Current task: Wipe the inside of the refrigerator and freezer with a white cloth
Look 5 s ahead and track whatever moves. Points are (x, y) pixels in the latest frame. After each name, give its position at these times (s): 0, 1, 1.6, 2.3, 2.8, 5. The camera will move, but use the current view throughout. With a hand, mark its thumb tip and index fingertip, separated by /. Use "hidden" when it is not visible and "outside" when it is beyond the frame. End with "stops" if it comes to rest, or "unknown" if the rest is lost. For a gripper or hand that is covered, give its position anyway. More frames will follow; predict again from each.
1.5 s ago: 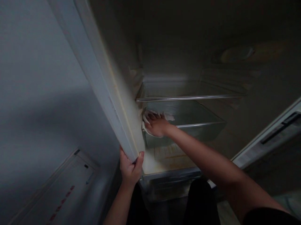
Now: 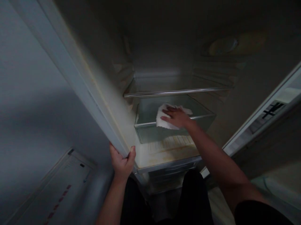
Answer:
white cloth: (169, 117) (158, 121) (149, 156) (225, 124) (233, 118) (187, 200)
clear green-tinted plastic drawer: (170, 126) (170, 126) (170, 126) (170, 126) (170, 126) (176, 158)
left hand: (135, 146)/(115, 136) (134, 146)/(116, 137) (135, 147)/(119, 139) (135, 148)/(119, 139) (135, 147)/(118, 140) (125, 150)/(116, 138)
right hand: (156, 119)/(157, 112) (153, 127)/(152, 119) (152, 163)/(148, 156) (235, 128)/(229, 121) (217, 123)/(215, 115) (197, 185)/(197, 189)

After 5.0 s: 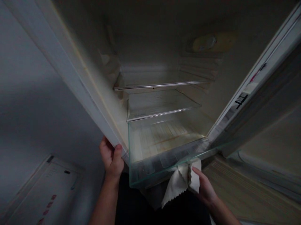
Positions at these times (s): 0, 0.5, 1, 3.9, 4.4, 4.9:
white cloth: (182, 180) (199, 184) (233, 193) (226, 186) (178, 155) (156, 140)
left hand: (120, 146)/(108, 135) (113, 153)/(113, 151) outside/(219, 201) outside outside (154, 218)/(166, 223)

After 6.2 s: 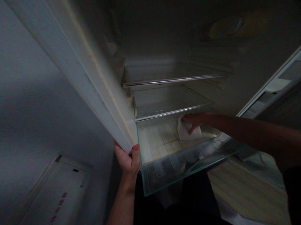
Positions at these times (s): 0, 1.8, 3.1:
right hand: (192, 133)/(182, 119) (196, 138)/(183, 118) (194, 139)/(183, 119)

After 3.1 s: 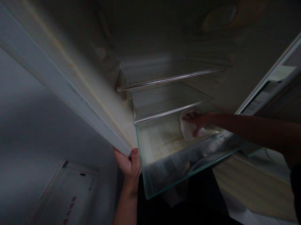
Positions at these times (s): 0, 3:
white cloth: (190, 125) (148, 141)
right hand: (195, 138)/(183, 117) (143, 134)/(141, 139)

